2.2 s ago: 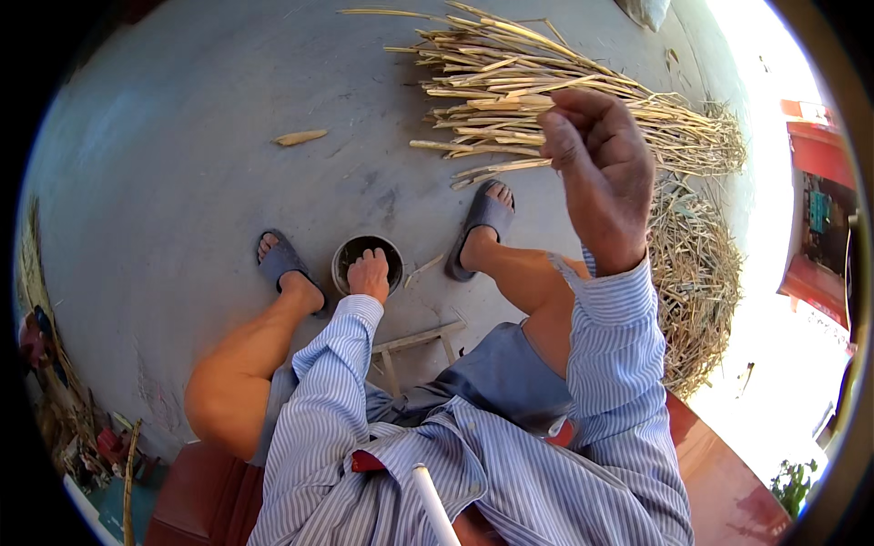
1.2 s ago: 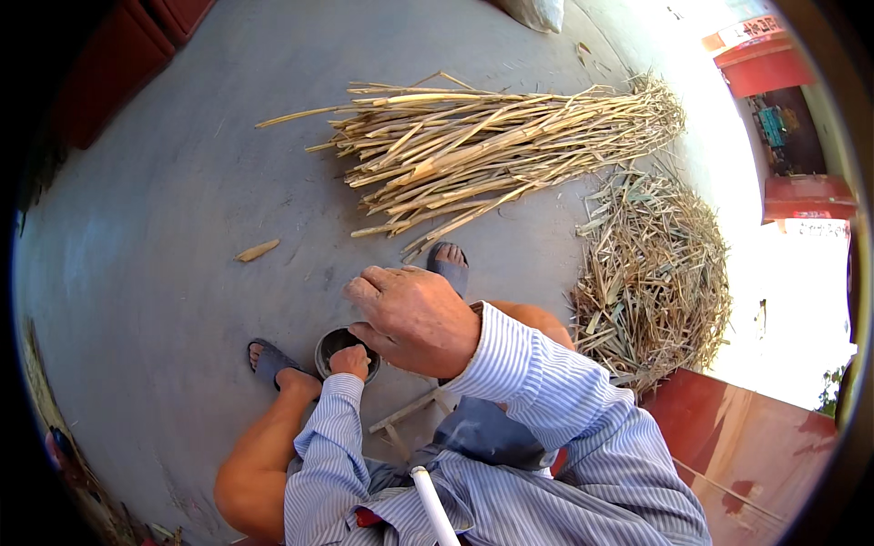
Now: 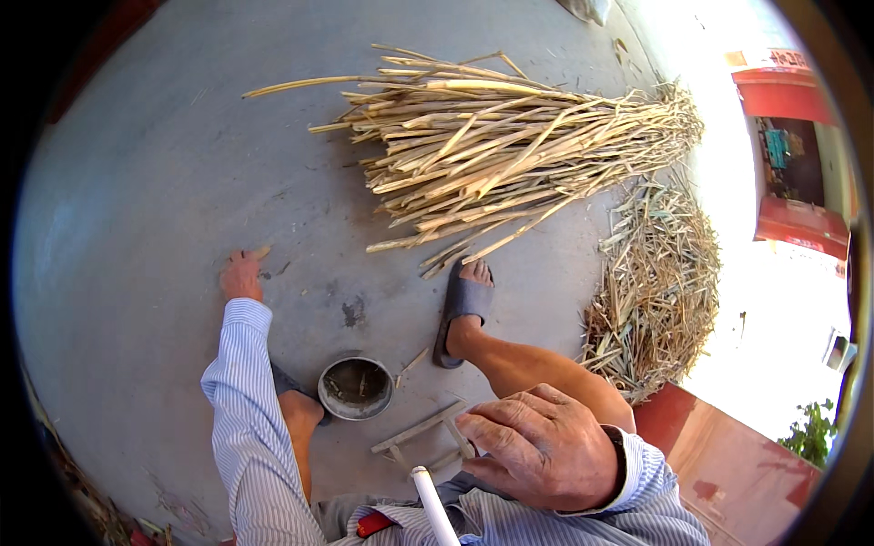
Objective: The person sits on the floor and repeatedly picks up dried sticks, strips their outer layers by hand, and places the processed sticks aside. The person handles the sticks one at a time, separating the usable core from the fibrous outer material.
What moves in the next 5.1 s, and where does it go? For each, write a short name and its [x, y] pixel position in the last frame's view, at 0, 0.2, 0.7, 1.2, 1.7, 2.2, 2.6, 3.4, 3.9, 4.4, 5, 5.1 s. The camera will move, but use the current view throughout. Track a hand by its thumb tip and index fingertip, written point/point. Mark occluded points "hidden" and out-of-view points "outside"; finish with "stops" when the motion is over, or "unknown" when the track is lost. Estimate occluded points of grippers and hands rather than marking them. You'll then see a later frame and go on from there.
short tan husk piece: [255, 255] [268, 259] [569, 305] [553, 259] stops
long thin crooked dried stalk: hidden hidden hidden hidden hidden hidden [579, 159] [605, 294] [422, 254] [498, 257] [408, 361] [403, 357]
left hand: [251, 280]/[245, 257] [258, 278]/[254, 264] [554, 310]/[561, 288] [480, 200]/[496, 181] [461, 184]/[475, 166] [446, 184]/[460, 172] [488, 195]/[494, 184] [231, 503]/[209, 520] outside [179, 434]/[152, 434] [103, 425]/[96, 402] [179, 417]/[137, 400]
right hand: [476, 464]/[469, 421] [472, 465]/[468, 428] [473, 480]/[478, 453] [530, 479]/[534, 448] [522, 497]/[524, 468] [543, 495]/[554, 471] [542, 466]/[555, 430] [589, 219]/[553, 234] [436, 221]/[412, 232] [523, 185]/[498, 201] [425, 346]/[385, 325] [379, 361]/[346, 345]

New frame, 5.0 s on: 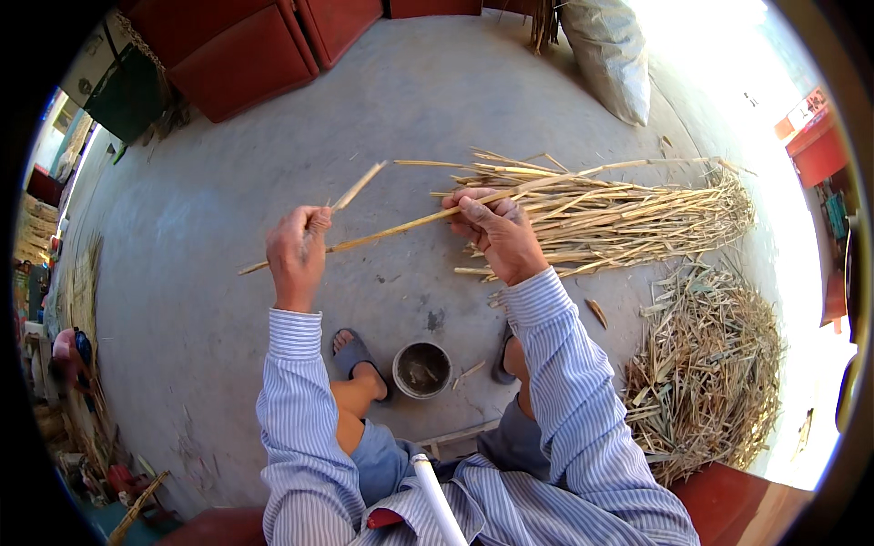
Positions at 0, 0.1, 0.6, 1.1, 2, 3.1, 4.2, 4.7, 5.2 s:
long thin crooked dried stalk: [464, 207] [463, 209] [460, 208] [425, 218] [443, 223] [429, 219] [415, 237] stops
left hand: [331, 212]/[320, 213] [375, 220]/[357, 212] [382, 241]/[372, 225] [403, 234]/[397, 221] [341, 220]/[333, 221] [386, 241]/[378, 232] [367, 259]/[360, 255] [404, 239]/[402, 240] [396, 230]/[384, 219]
right hand: [468, 196]/[460, 196] [457, 203]/[449, 204] [485, 189]/[478, 190] [465, 198]/[456, 203] [462, 208]/[457, 210] [486, 188]/[480, 193] [488, 190]/[481, 191] [458, 210]/[451, 205] [479, 199]/[473, 195]

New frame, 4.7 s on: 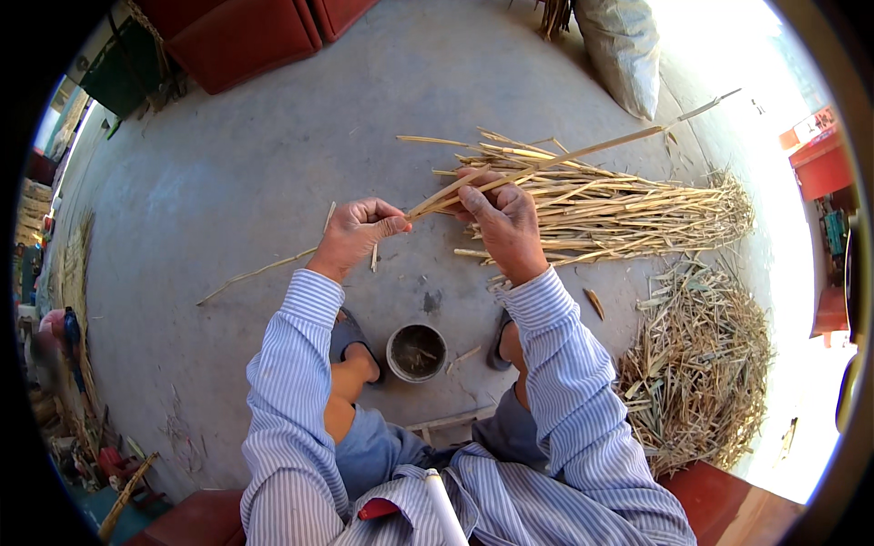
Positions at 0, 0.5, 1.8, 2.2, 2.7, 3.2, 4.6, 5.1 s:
long thin crooked dried stalk: [414, 214] [421, 210] [417, 206] [418, 205] [407, 203] [403, 213] [382, 230] [364, 234]
left hand: [406, 217]/[403, 218] [397, 206]/[384, 194] [342, 228]/[335, 229] [415, 215]/[406, 208] [420, 206]/[413, 202] [404, 217]/[396, 215] [419, 220]/[407, 214] [414, 224]/[407, 219]
right hand: [466, 188]/[458, 182] [490, 177]/[483, 173] [514, 165]/[506, 172] [468, 176]/[460, 184] [481, 177]/[473, 177] [458, 192]/[454, 195] [442, 198]/[440, 197] [473, 183]/[466, 181]

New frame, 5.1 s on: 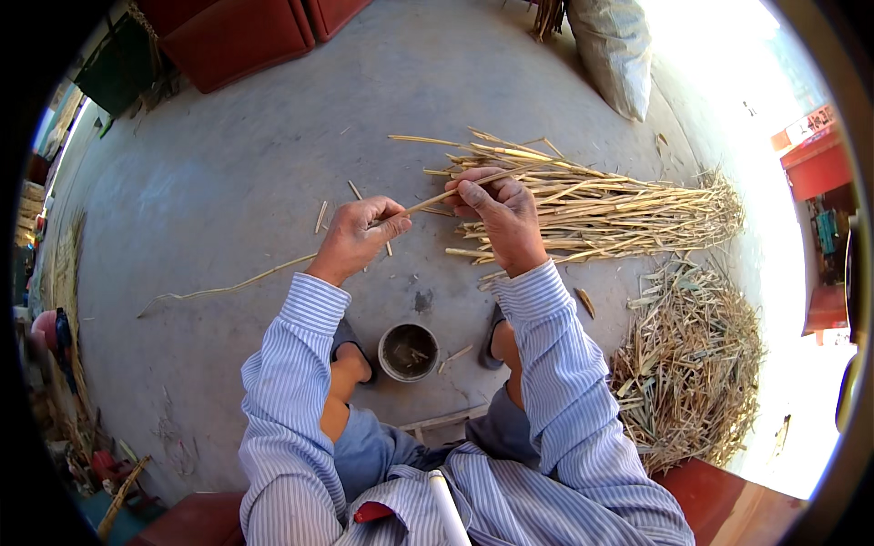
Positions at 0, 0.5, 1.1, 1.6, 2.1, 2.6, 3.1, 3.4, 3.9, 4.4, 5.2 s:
long thin crooked dried stalk: [358, 232] [357, 227] [342, 225] [336, 236] [325, 233] [320, 230] [284, 231] [282, 228] [246, 236] [167, 318] [186, 323]
left hand: [407, 223]/[400, 218] [404, 216]/[398, 214] [402, 210]/[389, 195] [397, 192]/[381, 172] [404, 210]/[398, 202] [424, 210]/[421, 200] [365, 162]/[360, 160] [408, 211]/[396, 191] [348, 230]/[350, 232] [220, 319]/[222, 310] [356, 279]/[351, 268]
right hand: [467, 182]/[460, 180] [461, 189]/[455, 183] [478, 173]/[471, 175] [454, 182]/[448, 185] [473, 173]/[465, 180] [456, 181]/[447, 199] [472, 178]/[465, 197] [468, 178]/[463, 196] [489, 170]/[483, 187] [479, 195]/[479, 200] [405, 372]/[401, 351]

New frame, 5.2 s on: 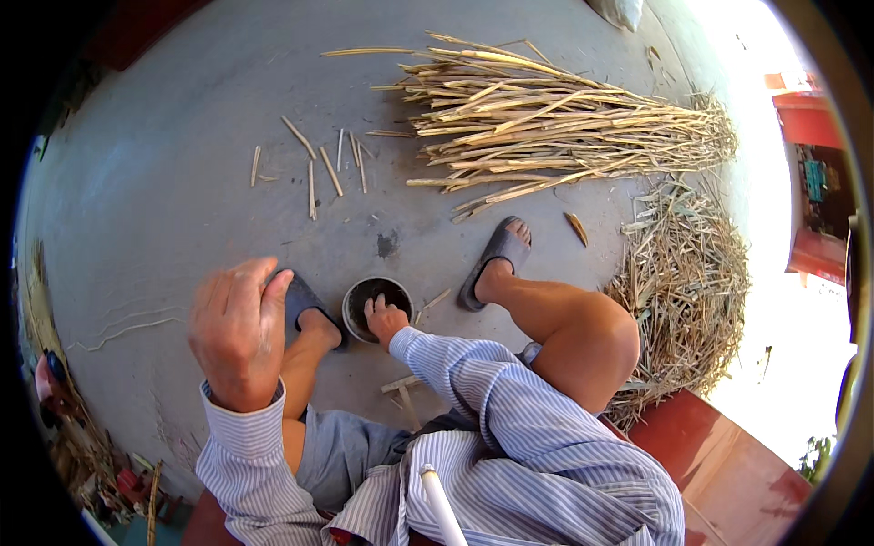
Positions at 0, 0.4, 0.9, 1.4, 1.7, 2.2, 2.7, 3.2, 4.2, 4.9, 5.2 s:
long thick yellow dried stalk: hidden hidden hidden hidden hidden [541, 174] [576, 143] [503, 149] [479, 108] [476, 109] [466, 107]
left hand: [280, 275]/[267, 265] [319, 256]/[309, 245] [346, 239]/[340, 223] [348, 258]/[343, 236] [351, 263]/[343, 240] [365, 269]/[357, 243] [359, 231]/[353, 199] [398, 177]/[383, 168] [385, 155]/[378, 133] [339, 164]/[307, 136] [303, 162]/[281, 159]
right hand: [381, 323]/[374, 299] [365, 312]/[365, 313] [537, 179]/[539, 182] [553, 167]/[554, 167] [534, 174]/[540, 183] [539, 168]/[542, 176] [579, 127]/[574, 133] [501, 128]/[495, 132] [520, 81]/[503, 96] [492, 78]/[482, 100] [481, 86]/[469, 99]

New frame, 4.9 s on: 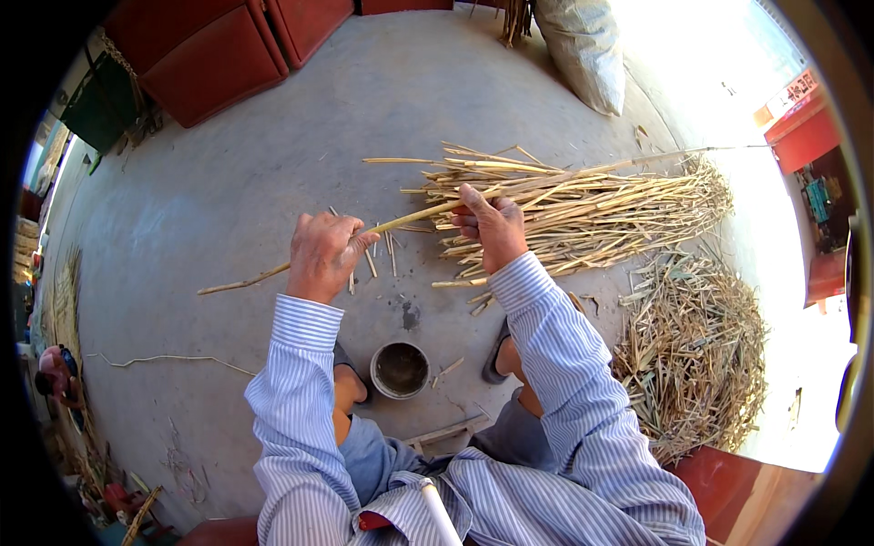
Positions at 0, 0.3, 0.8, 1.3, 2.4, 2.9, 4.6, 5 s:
long thick yellow dried stalk: [457, 205] [453, 204] [450, 201] [446, 211] [424, 221] [421, 220] [452, 232] [430, 237]
left hand: [376, 239]/[357, 220] [351, 238]/[337, 235] [373, 232]/[363, 231] [392, 241]/[380, 234] [407, 236]/[398, 233] [353, 247]/[341, 244] [434, 244]/[424, 242] [401, 248]/[393, 244]
right hand: [466, 184]/[464, 199] [459, 190]/[455, 199] [490, 177]/[477, 182] [491, 179]/[483, 191] [473, 201]/[460, 193] [564, 169]/[555, 173] [567, 187]/[558, 188] [606, 183]/[603, 191]

